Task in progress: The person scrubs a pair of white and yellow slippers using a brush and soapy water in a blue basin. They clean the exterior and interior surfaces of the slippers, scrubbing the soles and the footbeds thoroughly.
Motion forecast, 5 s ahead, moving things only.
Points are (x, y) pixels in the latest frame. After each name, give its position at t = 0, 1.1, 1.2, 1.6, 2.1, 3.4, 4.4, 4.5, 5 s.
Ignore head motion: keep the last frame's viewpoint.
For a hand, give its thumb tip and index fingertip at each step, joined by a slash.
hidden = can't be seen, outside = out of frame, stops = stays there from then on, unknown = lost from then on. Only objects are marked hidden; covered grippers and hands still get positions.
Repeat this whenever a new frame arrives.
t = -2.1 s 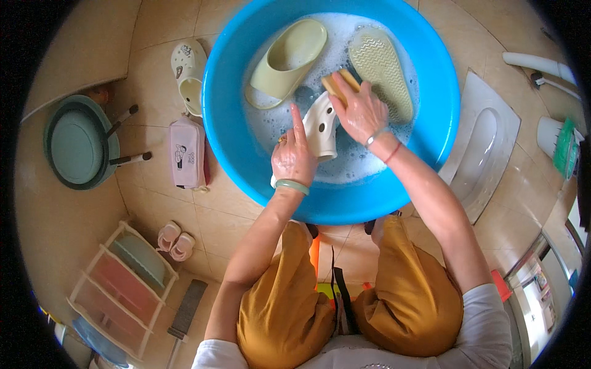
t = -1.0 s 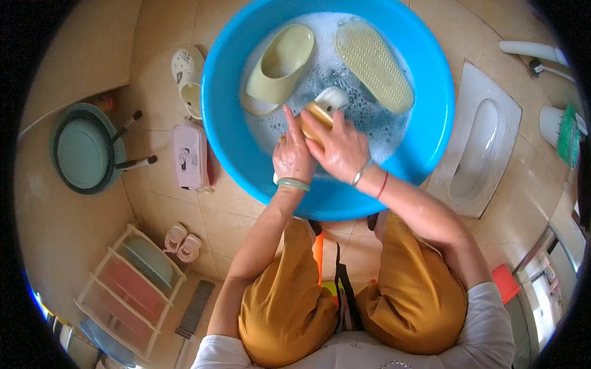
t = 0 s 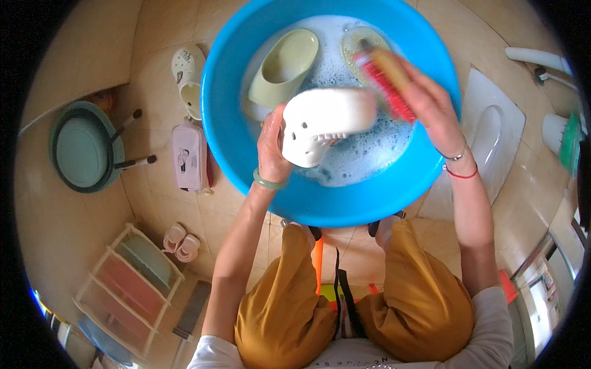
white clog with charms: (319, 126) (297, 92) (258, 83) (169, 92) (190, 90) (164, 105) stops
wooden scrub brush with red bristles: (388, 84) (351, 106) (308, 85) (172, 81) (174, 81) (343, 84) (298, 91) (298, 91) (347, 94)
pale yellow slide slipper: (282, 72) (282, 72) (282, 72) (282, 72) (282, 72) (307, 130) (289, 127) (289, 127) (311, 128)
left hand: (307, 133)/(291, 104) (286, 117)/(273, 93) (256, 105)/(249, 88) (173, 106)/(168, 100) (171, 109)/(168, 112) (305, 109)/(323, 110) (276, 111)/(303, 99) (278, 112)/(304, 101) (310, 142)/(302, 134)
right hand: (401, 90)/(381, 56) (352, 99)/(345, 76) (305, 81)/(304, 52) (159, 86)/(176, 67) (158, 90)/(166, 82) (341, 91)/(350, 75) (295, 101)/(296, 84) (295, 96)/(297, 79) (342, 104)/(349, 80)

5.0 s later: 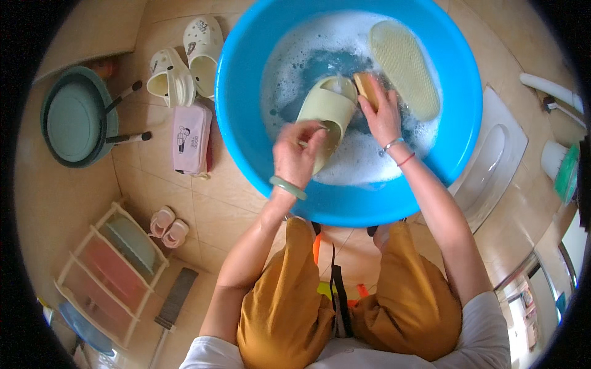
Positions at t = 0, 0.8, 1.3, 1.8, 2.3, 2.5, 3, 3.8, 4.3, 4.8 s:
wooden scrub brush with red bristles: (367, 91) (338, 62) (340, 61) (316, 75) (346, 109) (346, 141) (335, 130) (353, 60) (393, 81) (373, 97)
pale yellow slide slipper: (323, 120) (331, 106) (339, 107) (319, 118) (321, 109) (341, 94) (330, 91) (346, 126) (346, 133) (355, 142)
left hand: (326, 135)/(317, 125) (319, 133)/(307, 114) (318, 133)/(309, 115) (301, 120)/(290, 109) (302, 111)/(307, 113) (312, 110)/(327, 109) (316, 125)/(325, 121) (330, 135)/(321, 129) (344, 123)/(339, 112) (354, 128)/(351, 112)
right hand: (360, 100)/(371, 77) (330, 77)/(330, 54) (332, 75)/(334, 55) (312, 90)/(311, 70) (344, 122)/(353, 95) (341, 164)/(343, 133) (330, 154)/(328, 119) (344, 72)/(347, 53) (392, 94)/(395, 69) (374, 119)/(360, 99)

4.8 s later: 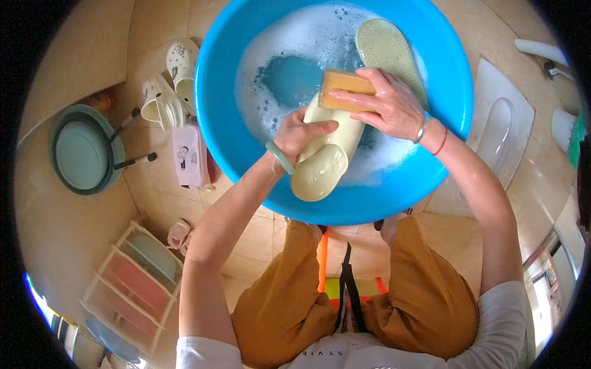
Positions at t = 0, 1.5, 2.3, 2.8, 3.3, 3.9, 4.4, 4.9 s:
wooden scrub brush with red bristles: (349, 91) (316, 94) (316, 99) (317, 82) (322, 85) (327, 106) (317, 105) (321, 92)
pale yellow slide slipper: (327, 143) (325, 133) (317, 132) (321, 128) (328, 141) (322, 144) (325, 155) (327, 150)
left hand: (336, 127)/(333, 110) (325, 110)/(311, 100) (317, 112)/(302, 99) (321, 106)/(301, 91) (330, 123)/(309, 107) (323, 122)/(306, 109) (325, 130)/(308, 115) (327, 132)/(309, 118)
right hand: (355, 114)/(334, 97) (311, 104)/(316, 87) (313, 109)/(318, 88) (307, 104)/(306, 82) (315, 92)/(318, 81) (318, 121)/(318, 104) (317, 116)/(317, 100) (313, 100)/(318, 83)

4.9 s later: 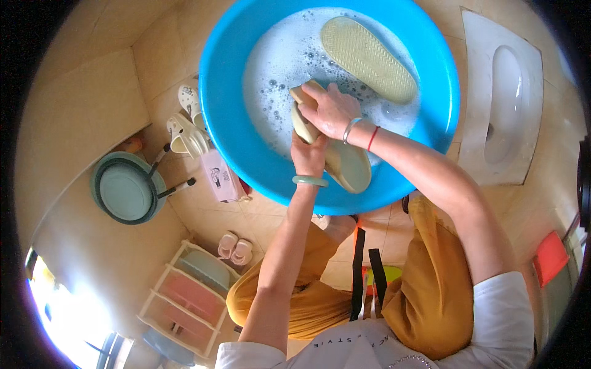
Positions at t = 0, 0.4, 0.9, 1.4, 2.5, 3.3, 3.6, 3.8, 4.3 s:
wooden scrub brush with red bristles: (307, 97) (301, 100) (309, 89) (303, 95) (324, 81) (294, 116) (313, 77) (321, 76) (299, 86)
pale yellow slide slipper: (331, 147) (326, 144) (319, 147) (331, 146) (318, 138) (328, 158) (314, 134) (308, 124) (302, 119)
left hand: (325, 131)/(308, 122) (321, 129)/(303, 119) (311, 138)/(303, 128) (323, 130)/(307, 123) (315, 135)/(305, 122) (317, 133)/(302, 123) (321, 131)/(299, 119) (320, 128)/(294, 113) (314, 125)/(292, 110)
right hand: (301, 107)/(304, 89) (299, 111)/(300, 91) (311, 99)/(309, 86) (295, 105)/(299, 89) (330, 96)/(318, 77) (291, 133)/(289, 105) (315, 88)/(309, 67) (323, 86)/(321, 64) (296, 104)/(291, 76)

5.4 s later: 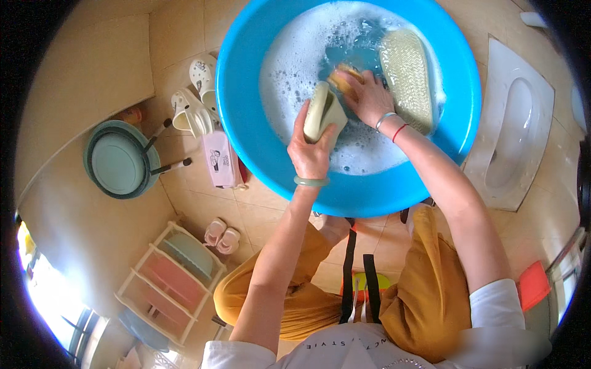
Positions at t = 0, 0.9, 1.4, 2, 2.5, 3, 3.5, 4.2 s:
wooden scrub brush with red bristles: (346, 81) (345, 75) (340, 99) (359, 74) (363, 62) (327, 75) (318, 74) (335, 106)
pale yellow slide slipper: (324, 113) (314, 113) (322, 108) (318, 111) (305, 91) (328, 104) stops
left hand: (334, 126)/(309, 103) (303, 108)/(294, 98) (316, 112)/(307, 94) (314, 119)/(317, 129) (314, 115)/(271, 111) (329, 109)/(311, 103) (332, 116)/(314, 109) (334, 119)/(318, 115)
right hand: (343, 92)/(342, 71) (341, 82)/(346, 65) (338, 102)/(342, 79) (352, 83)/(367, 59) (356, 71)/(369, 51) (325, 93)/(320, 64) (315, 87)/(316, 65) (333, 121)/(333, 93)

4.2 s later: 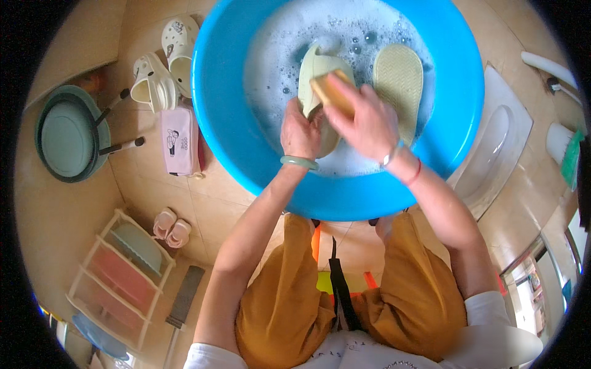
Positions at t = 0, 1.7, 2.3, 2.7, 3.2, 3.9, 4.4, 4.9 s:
wooden scrub brush with red bristles: (333, 93) (336, 96) (319, 63) (327, 66) (333, 55) (430, 121) (454, 130) (456, 136)
pale yellow slide slipper: (319, 94) (292, 76) (311, 74) (313, 76) (317, 70) (398, 137) (417, 141) (420, 156)
left hand: (322, 108)/(304, 100) (270, 80)/(293, 70) (293, 76)/(328, 68) (289, 75)/(324, 68) (287, 62)/(331, 65) (340, 131)/(418, 107) (350, 123)/(449, 105) (346, 140)/(444, 119)
right hand: (329, 110)/(333, 79) (333, 119)/(343, 78) (310, 74)/(317, 53) (318, 81)/(326, 63) (321, 67)/(328, 56) (417, 150)/(418, 126) (430, 166)/(445, 132) (424, 170)/(440, 148)

